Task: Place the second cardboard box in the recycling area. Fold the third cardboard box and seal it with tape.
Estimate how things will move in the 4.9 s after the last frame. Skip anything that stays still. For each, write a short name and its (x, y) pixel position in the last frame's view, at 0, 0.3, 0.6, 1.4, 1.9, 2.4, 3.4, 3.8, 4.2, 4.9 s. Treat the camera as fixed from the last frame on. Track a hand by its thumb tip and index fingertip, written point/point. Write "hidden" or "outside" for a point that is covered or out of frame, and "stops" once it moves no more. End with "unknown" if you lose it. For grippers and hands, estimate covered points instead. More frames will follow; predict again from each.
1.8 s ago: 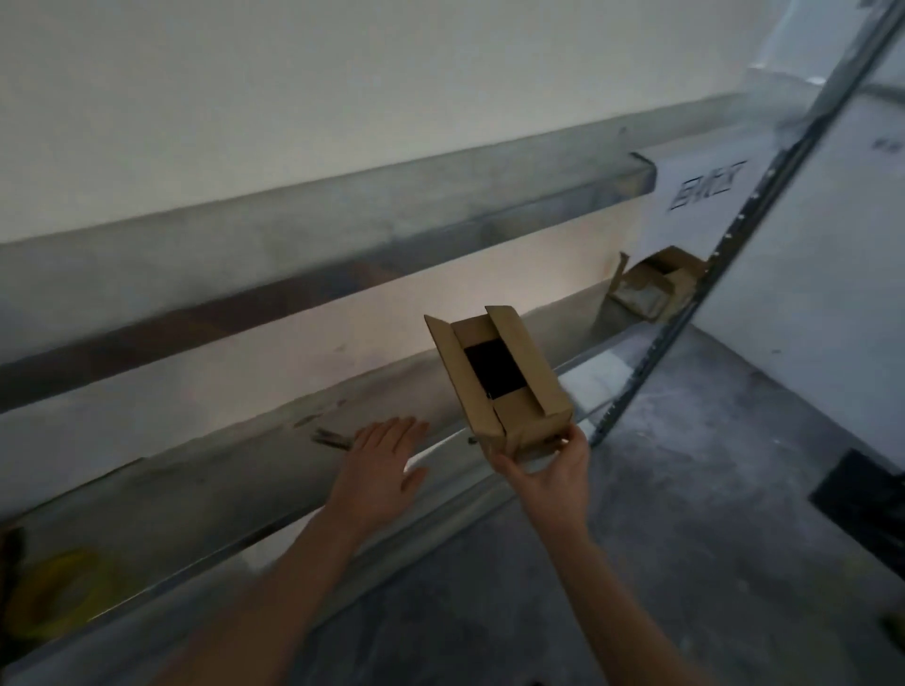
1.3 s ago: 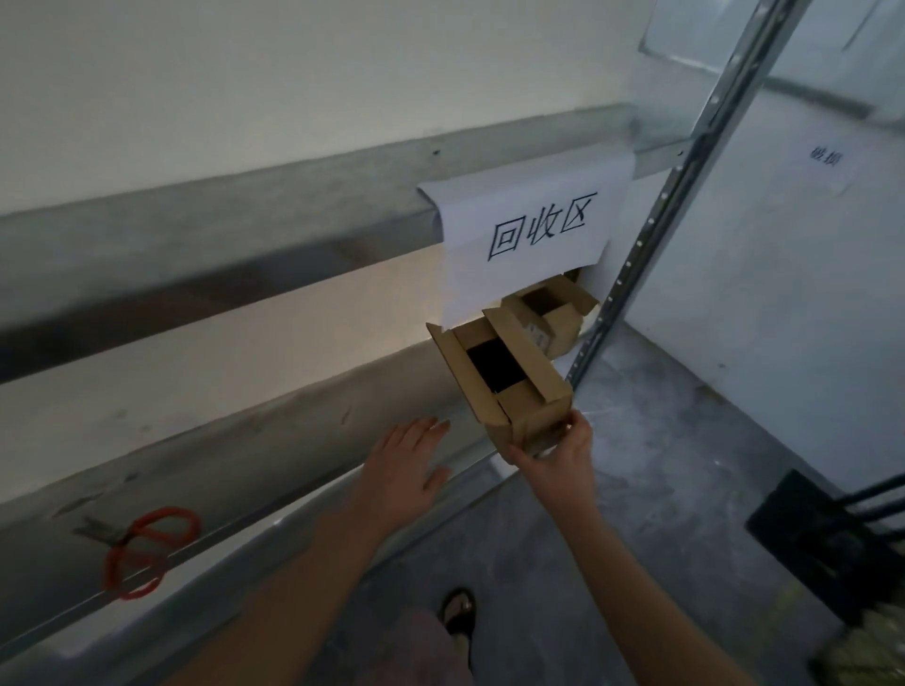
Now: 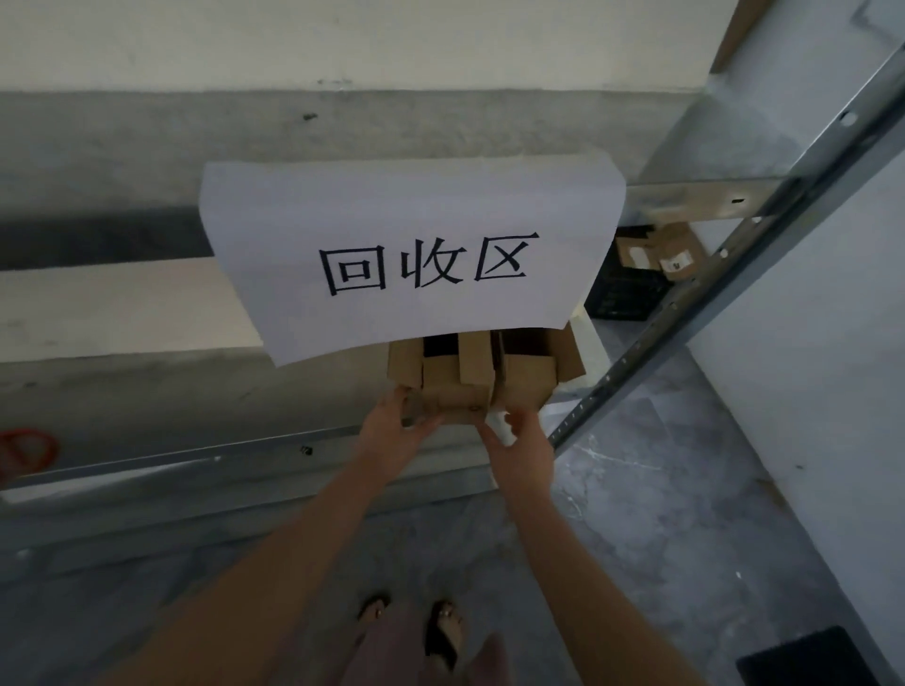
small open cardboard box: (444, 376) (480, 347) stops
left hand: (440, 415)/(415, 386) (291, 476)/(292, 438) outside outside outside outside outside outside outside outside
right hand: (478, 425)/(502, 411) (332, 487)/(354, 440) outside/(25, 447) outside outside outside outside outside outside outside

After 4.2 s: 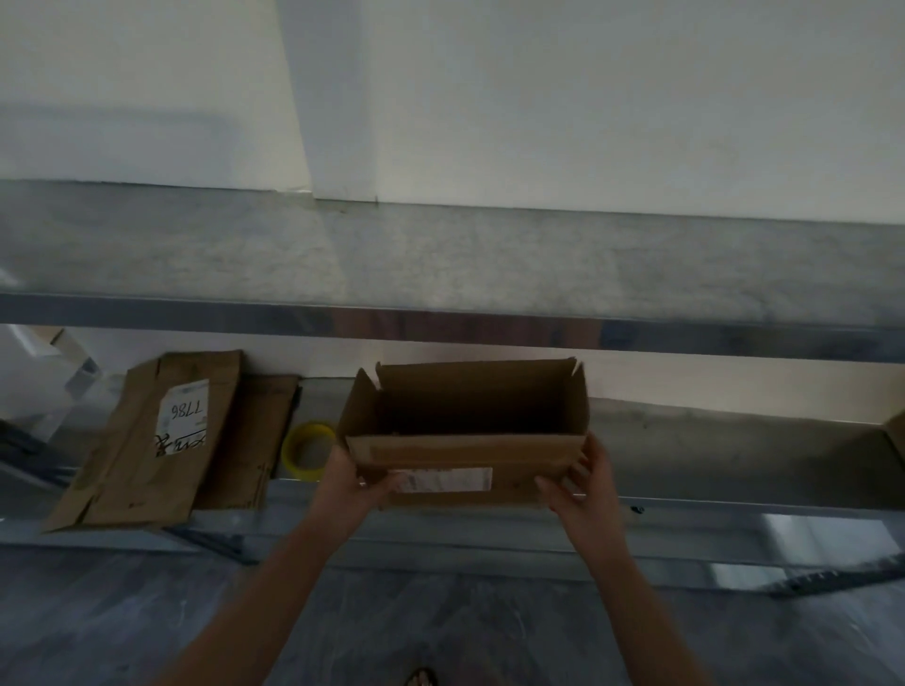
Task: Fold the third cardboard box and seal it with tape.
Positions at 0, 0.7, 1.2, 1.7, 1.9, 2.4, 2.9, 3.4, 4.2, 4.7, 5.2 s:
larger cardboard box with white shipping label: (465, 431) (469, 435) (460, 439) (484, 464) (482, 461) (475, 433) (473, 440) stops
yellow tape roll: (311, 450) (311, 450) (311, 450) (311, 450) (311, 450) (311, 450) (311, 450) (311, 450) (311, 450) (309, 446) (264, 440)
left hand: (411, 479)/(393, 436) (400, 456)/(379, 409) (392, 463)/(368, 411) (416, 484)/(395, 431) (415, 484)/(393, 432) (423, 444)/(390, 359) (420, 440)/(408, 396) (422, 436)/(410, 395) (300, 492)/(300, 460) (291, 482)/(309, 480) (258, 465)/(282, 442)
right hand: (536, 482)/(573, 431) (535, 452)/(539, 441) (532, 472)/(533, 451) (555, 493)/(553, 484) (543, 483)/(552, 476) (535, 442)/(580, 382) (538, 443)/(544, 399) (536, 434)/(541, 394) (335, 516)/(331, 484) (364, 493)/(363, 459) (312, 485)/(322, 482)

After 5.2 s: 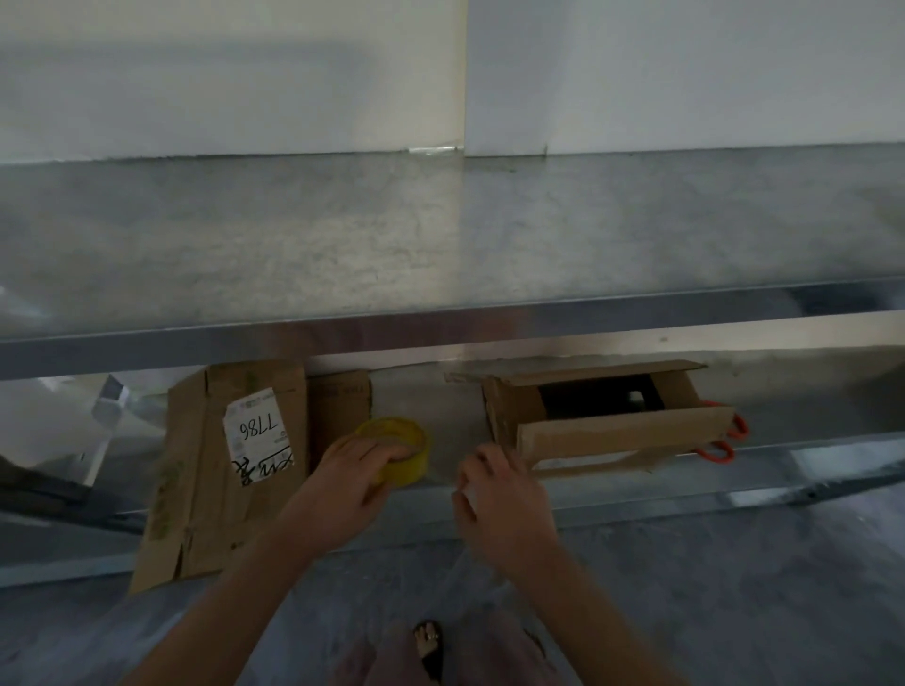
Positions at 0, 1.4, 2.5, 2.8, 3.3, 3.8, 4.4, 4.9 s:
larger cardboard box with white shipping label: (605, 417) (605, 417) (605, 417) (605, 417) (605, 417) (594, 419) (588, 422) (578, 421)
yellow tape roll: (392, 453) (622, 405) (656, 374) (656, 375) (654, 374) (663, 373) (596, 381) (576, 379)
left hand: (393, 482)/(411, 452) (641, 416)/(614, 383) (680, 381)/(657, 353) (678, 383)/(669, 352) (677, 383)/(669, 351) (688, 389)/(673, 356) (616, 394)/(609, 358) (599, 384)/(588, 355)
right hand: (455, 494)/(462, 488) (678, 404)/(692, 410) (715, 383)/(723, 391) (703, 394)/(709, 401) (680, 397)/(686, 396) (682, 421)/(678, 369) (665, 421)/(667, 368) (662, 419)/(664, 368)

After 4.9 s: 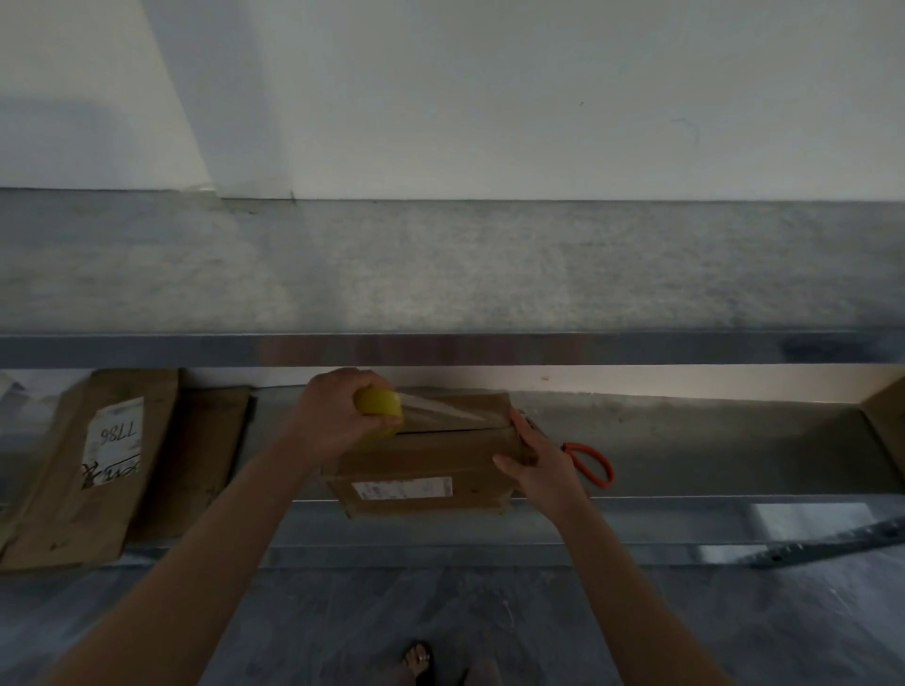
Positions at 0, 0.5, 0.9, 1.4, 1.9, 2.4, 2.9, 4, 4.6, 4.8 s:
yellow tape roll: (373, 410) (320, 429) (286, 447) (271, 437) (278, 438) (288, 448) (279, 456) (271, 469) (255, 466) (243, 468)
red-handled scissors: (584, 463) (584, 463) (584, 463) (584, 463) (584, 463) (584, 463) (584, 463) (563, 462) (550, 523) (380, 587)
left hand: (398, 418)/(393, 388) (344, 434)/(343, 400) (315, 445)/(312, 425) (292, 451)/(293, 428) (298, 451)/(298, 429) (306, 462)/(310, 438) (294, 462)/(291, 433) (285, 479)/(283, 441) (272, 476)/(269, 446) (264, 471)/(268, 441)
right hand: (493, 459)/(509, 407) (492, 457)/(507, 404) (491, 458)/(509, 406) (489, 459)/(505, 406) (493, 460)/(509, 411) (481, 458)/(506, 410) (478, 454)/(505, 408) (573, 468)/(591, 462) (550, 548)/(574, 531) (375, 602)/(401, 564)

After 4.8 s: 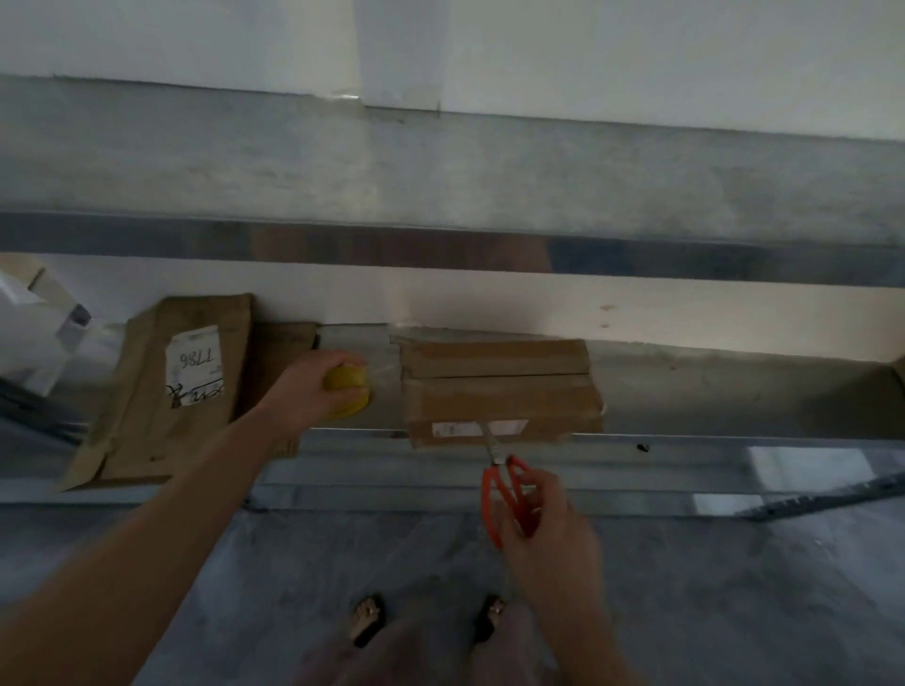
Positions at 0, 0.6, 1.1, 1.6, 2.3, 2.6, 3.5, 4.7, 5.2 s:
yellow tape roll: (344, 389) (340, 382) (339, 383) (332, 381) (326, 367) (341, 385) (327, 398) (293, 387) (315, 390)
red-handled scissors: (505, 488) (388, 454) (392, 442) (392, 440) (546, 447) (640, 399) (627, 406) stops
left hand: (362, 393)/(366, 365) (361, 380)/(366, 359) (361, 382)/(364, 363) (353, 382)/(355, 364) (346, 371)/(346, 347) (363, 380)/(354, 358) (349, 407)/(348, 382) (305, 427)/(308, 396) (306, 419)/(313, 402)
right hand: (491, 505)/(511, 474) (375, 456)/(379, 455) (391, 449)/(384, 437) (387, 424)/(400, 441) (536, 453)/(559, 433) (633, 401)/(656, 399) (478, 459)/(481, 415) (339, 432)/(342, 441) (363, 427)/(369, 436)

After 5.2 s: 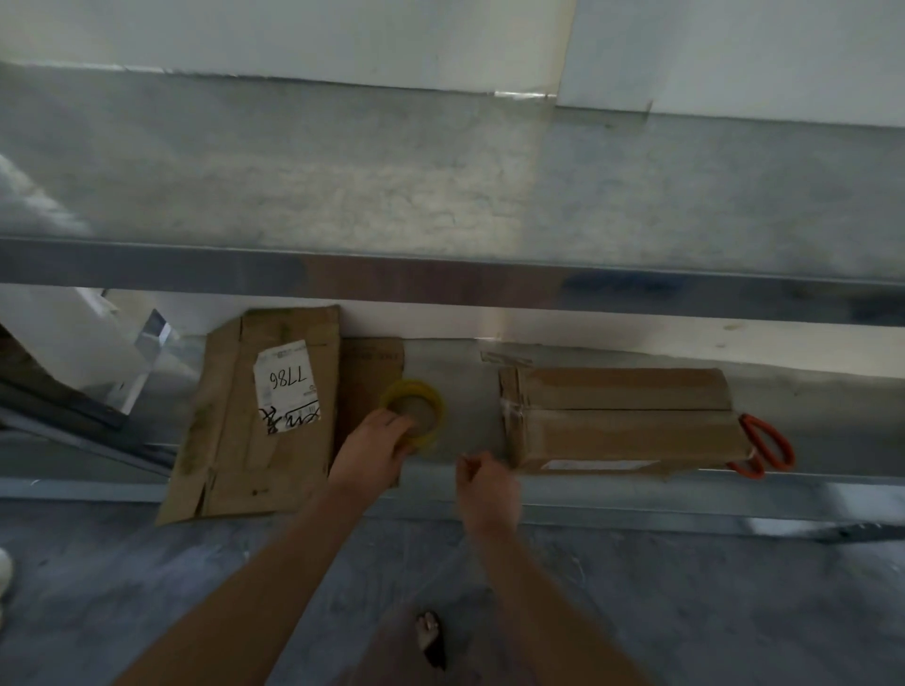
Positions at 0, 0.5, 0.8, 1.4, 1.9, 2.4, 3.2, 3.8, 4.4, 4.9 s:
larger cardboard box with white shipping label: (622, 420) (622, 420) (622, 420) (621, 422) (622, 436) (627, 442) (651, 411) (641, 411) (630, 427) (607, 432)
left hand: (405, 447)/(411, 429) (430, 452)/(429, 405) (513, 473)/(502, 414) (573, 437)/(526, 396) (583, 444)/(522, 402) (583, 454)/(535, 390) (646, 511)/(634, 427) (652, 513)/(610, 420) (627, 537)/(603, 452) (611, 535)/(582, 454)
right hand: (466, 458)/(469, 466) (438, 497)/(460, 470) (538, 468)/(556, 408) (714, 437)/(717, 395) (700, 435)/(717, 385) (631, 497)/(665, 446) (691, 513)/(684, 400) (699, 521)/(702, 409) (682, 537)/(697, 442) (658, 532)/(668, 445)

